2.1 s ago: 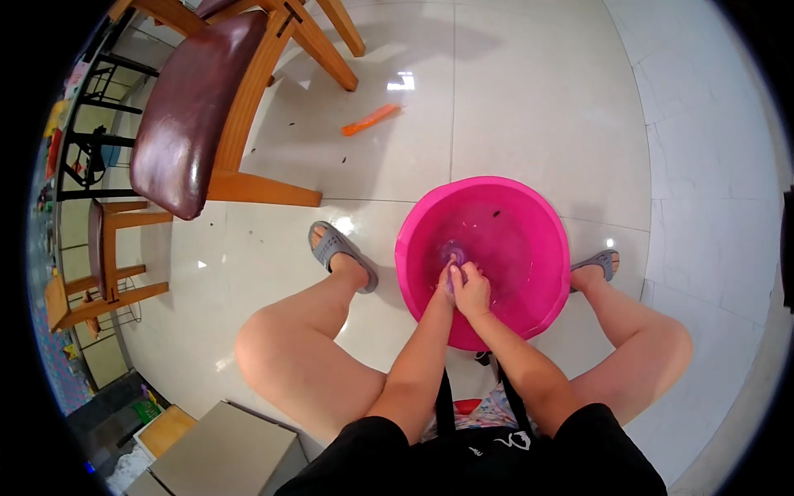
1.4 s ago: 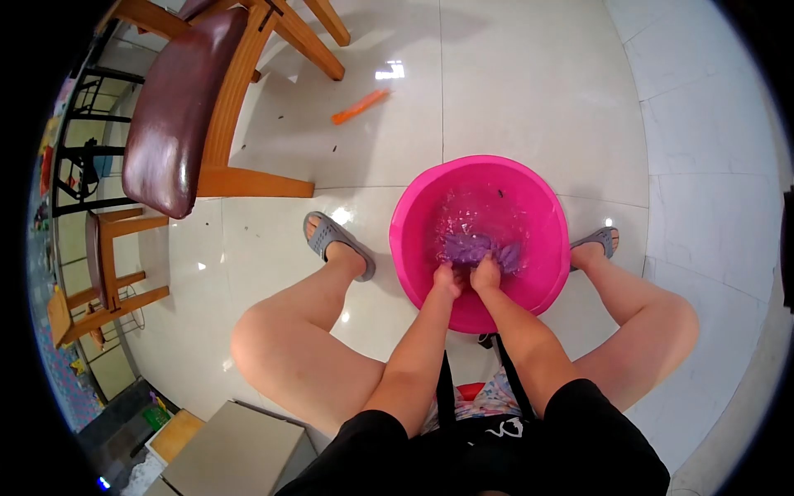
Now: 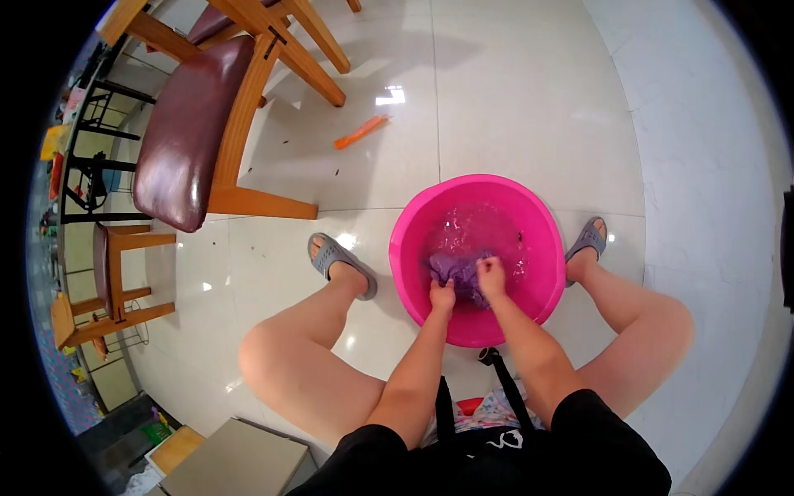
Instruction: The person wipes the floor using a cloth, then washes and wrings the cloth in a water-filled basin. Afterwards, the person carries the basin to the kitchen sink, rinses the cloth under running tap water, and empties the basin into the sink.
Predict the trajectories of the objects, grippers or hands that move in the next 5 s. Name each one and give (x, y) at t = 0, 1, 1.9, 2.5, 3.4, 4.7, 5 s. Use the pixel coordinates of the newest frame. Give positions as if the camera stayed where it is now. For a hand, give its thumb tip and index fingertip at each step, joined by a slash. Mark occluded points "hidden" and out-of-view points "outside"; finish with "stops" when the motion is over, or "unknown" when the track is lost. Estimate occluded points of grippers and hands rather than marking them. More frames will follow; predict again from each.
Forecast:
purple cloth: (462, 272) (476, 261) (465, 288) (489, 272) (466, 273) (481, 289) (499, 283)
left hand: (449, 277)/(437, 276) (460, 282)/(444, 263) (448, 264)/(449, 268) (455, 275)/(429, 266) (448, 285)/(452, 285) (482, 258)/(491, 265) (483, 268)/(498, 274)
right hand: (478, 261)/(485, 261) (488, 278)/(492, 257) (471, 277)/(479, 279) (471, 293)/(467, 268) (482, 294)/(490, 285) (480, 316)/(482, 296) (515, 256)/(502, 261)

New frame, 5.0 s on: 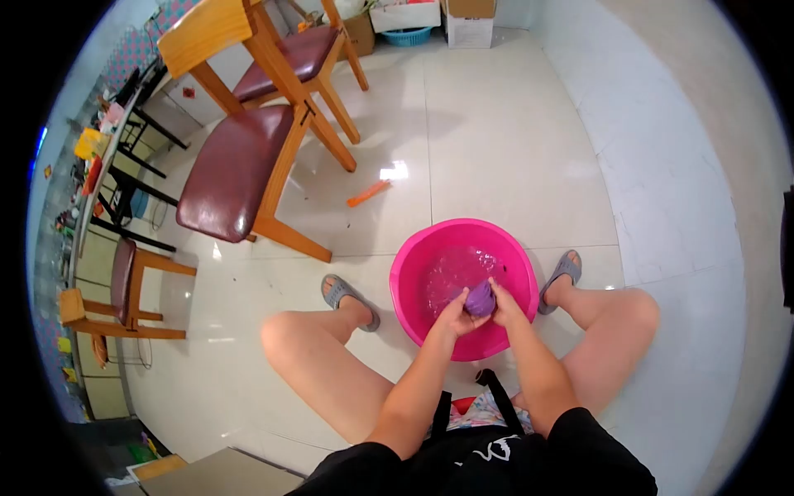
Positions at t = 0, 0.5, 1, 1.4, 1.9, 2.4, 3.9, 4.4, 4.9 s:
purple cloth: (480, 300) (467, 316) (463, 311) (467, 317) (469, 317) (470, 304) (429, 273) (410, 255) (416, 253)
left hand: (465, 287)/(479, 293) (483, 329)/(478, 321) (472, 305)/(472, 307) (468, 316)/(473, 315) (478, 325)/(468, 325) (479, 312)/(477, 313) (435, 290)/(418, 279) (412, 255)/(413, 264) (416, 251)/(417, 262)
right hand: (491, 277)/(482, 283) (463, 298)/(464, 296) (456, 290)/(456, 285) (460, 286)/(454, 283) (464, 290)/(467, 292) (467, 276)/(465, 279) (451, 300)/(456, 300) (484, 286)/(497, 277) (466, 279)/(456, 287)

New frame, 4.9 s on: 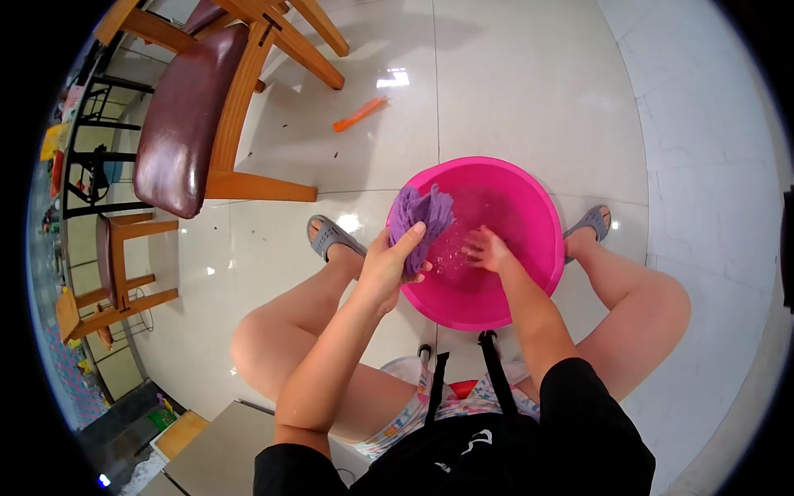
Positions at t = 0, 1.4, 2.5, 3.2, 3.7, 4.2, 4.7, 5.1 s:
purple cloth: (419, 223) (415, 247) (420, 256) (349, 295) (276, 282) (234, 305) (241, 304) (320, 336)
pink plastic basin: (476, 243) (474, 242) (471, 241) (393, 239) (292, 269) (248, 259) stops
left hand: (419, 224)/(420, 232) (419, 249)/(423, 250) (432, 272)/(411, 263) (361, 314)/(340, 297) (287, 296)/(278, 290) (236, 309)/(243, 303) (237, 313)/(248, 305) (317, 346)/(320, 325)
right hand: (479, 227)/(465, 233) (436, 314)/(442, 300) (542, 224)/(549, 209) (462, 232)/(461, 223) (341, 279)/(340, 272) (293, 275)/(291, 271) (310, 238)/(309, 239) (319, 316)/(314, 305)

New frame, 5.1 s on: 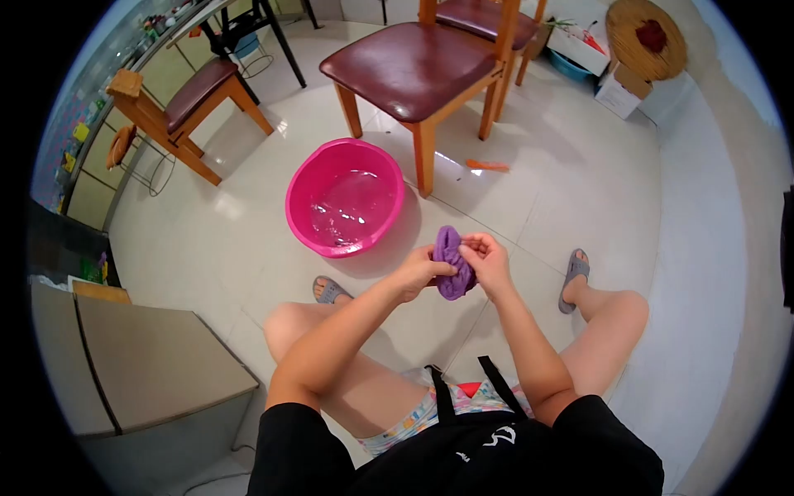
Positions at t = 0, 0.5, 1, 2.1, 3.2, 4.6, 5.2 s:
purple cloth: (452, 263) (473, 284) (486, 353) (503, 332) (496, 345) (501, 341) (489, 329)
left hand: (455, 264)/(458, 255) (468, 293)/(473, 274) (484, 335)/(489, 345) (464, 337)/(465, 336) (442, 327)/(439, 326) (480, 363)/(485, 349) (509, 377)/(497, 360)
right hand: (462, 248)/(463, 239) (509, 304)/(509, 301) (491, 325)/(483, 338) (525, 332)/(522, 323) (553, 317)/(556, 316) (511, 326)/(532, 330) (479, 326)/(477, 307)

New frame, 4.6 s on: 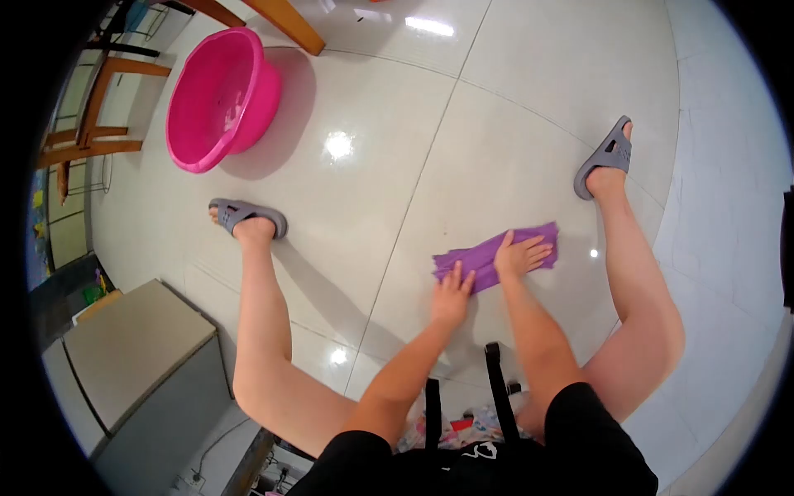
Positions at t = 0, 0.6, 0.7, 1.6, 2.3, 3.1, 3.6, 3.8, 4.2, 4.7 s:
purple cloth: (494, 258) (471, 241) (477, 256) (447, 208) (458, 249) (514, 208) (412, 168) (380, 256) (435, 234) (361, 298)
left hand: (462, 294)/(470, 271) (507, 316)/(488, 289) (502, 328)/(479, 306) (426, 230)/(407, 206) (446, 282)/(424, 260) (498, 259)/(487, 227) unknown
right hand: (511, 233)/(544, 238) (451, 239)/(445, 207) (463, 251)/(462, 220) (461, 195)/(494, 181) (459, 246)/(496, 232) (525, 192)/(561, 184) (402, 180)/(398, 145) (385, 269)/(365, 243) (432, 232)/(429, 194) (362, 303)/(351, 273)

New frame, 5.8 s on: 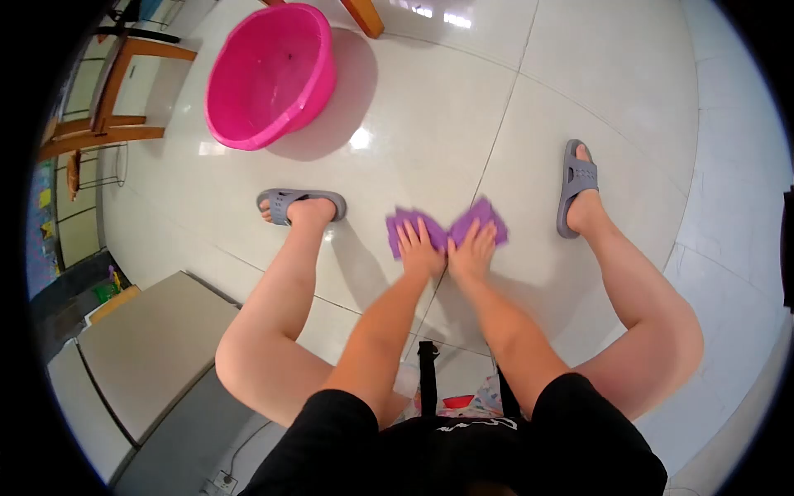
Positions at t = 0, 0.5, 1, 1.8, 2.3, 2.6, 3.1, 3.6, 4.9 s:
purple cloth: (447, 232) (456, 273) (405, 215) (358, 227) (376, 202) (412, 225) (314, 216) (377, 149) (363, 200)
left hand: (443, 247)/(417, 219) (449, 304)/(425, 278) (450, 250)/(421, 257) (357, 235)/(325, 240) (372, 226)/(349, 200) (391, 255)/(378, 224) (294, 234)/(290, 210) (315, 236)/(279, 210) (318, 238)/(281, 211)
right hand: (451, 239)/(481, 219) (464, 266)/(494, 253) (382, 206)/(377, 177) (366, 229)/(387, 200) (384, 219)/(404, 188) (421, 215)/(459, 205) (320, 243)/(307, 211) (381, 157)/(398, 127) (362, 222)/(347, 208)

